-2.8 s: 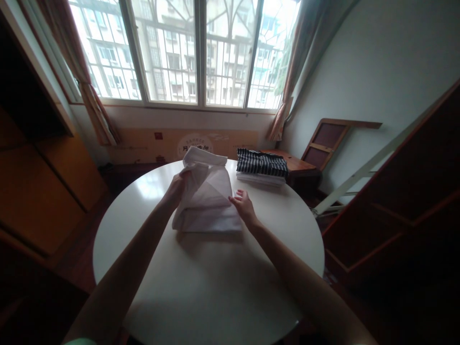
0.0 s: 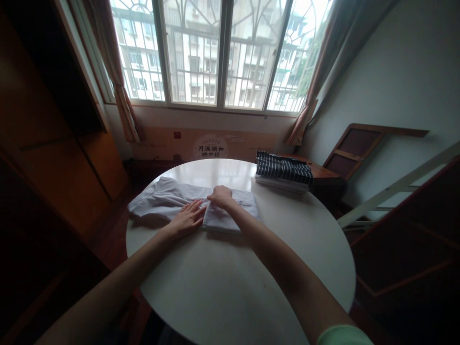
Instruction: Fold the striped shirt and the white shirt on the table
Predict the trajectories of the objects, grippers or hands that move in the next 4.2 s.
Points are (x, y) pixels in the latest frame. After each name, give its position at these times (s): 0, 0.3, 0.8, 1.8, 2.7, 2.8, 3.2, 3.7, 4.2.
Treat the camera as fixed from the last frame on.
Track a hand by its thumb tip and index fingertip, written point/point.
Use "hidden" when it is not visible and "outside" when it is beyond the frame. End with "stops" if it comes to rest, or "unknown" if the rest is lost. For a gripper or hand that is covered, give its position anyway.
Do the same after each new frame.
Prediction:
left hand: (205, 219)/(208, 208) (204, 219)/(208, 207) (203, 220)/(208, 207) (197, 206)/(203, 203) (221, 206)/(225, 200) (222, 206)/(225, 200) (222, 206)/(225, 200) (222, 205)/(225, 199) (207, 227)/(209, 229)
right hand: (208, 198)/(214, 196) (207, 198)/(213, 195) (207, 199)/(212, 196) (206, 199)/(208, 197) (230, 208)/(233, 203) (236, 203)/(235, 204) (240, 203)/(246, 197) (238, 201)/(238, 195) (237, 207)/(238, 199)

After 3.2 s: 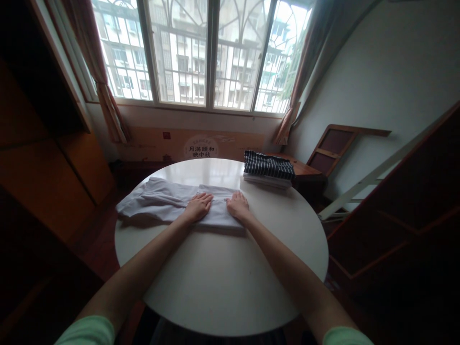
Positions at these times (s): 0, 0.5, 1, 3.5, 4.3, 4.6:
white collared shirt: (183, 204) (183, 203) (184, 204) (218, 204) (229, 226) (231, 222)
left hand: (211, 203)/(214, 197) (211, 202)/(214, 196) (196, 223)/(198, 224) (207, 199)/(201, 190) (210, 205)/(202, 209) (211, 214)/(199, 217)
right hand: (228, 199)/(234, 194) (226, 198)/(226, 193) (225, 203)/(226, 196) (238, 196)/(236, 199) (262, 215)/(261, 217) (256, 200)/(260, 202)

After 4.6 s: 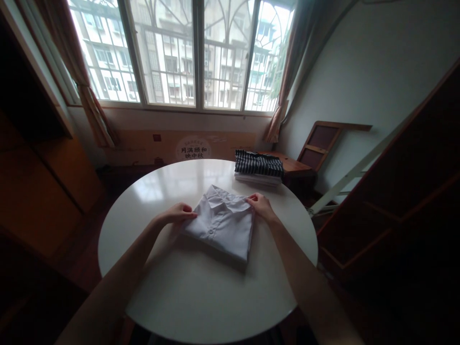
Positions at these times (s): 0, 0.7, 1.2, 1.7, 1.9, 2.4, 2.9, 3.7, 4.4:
white collared shirt: (221, 223) (221, 227) (212, 233) stops
left hand: (199, 216)/(188, 220) (197, 204)/(193, 211) (197, 205)/(200, 204) (194, 212)/(197, 206) (194, 211)/(195, 206) (194, 206)/(191, 205) (196, 206)/(202, 201) (195, 196)/(196, 202) (198, 200)/(201, 201)
right hand: (245, 199)/(250, 201) (242, 204)/(243, 206) (234, 209)/(234, 210) (236, 207)/(236, 208) (236, 207)/(237, 208) (237, 205)/(239, 207) (230, 203)/(232, 206) (232, 201)/(232, 205) (229, 202)/(227, 203)

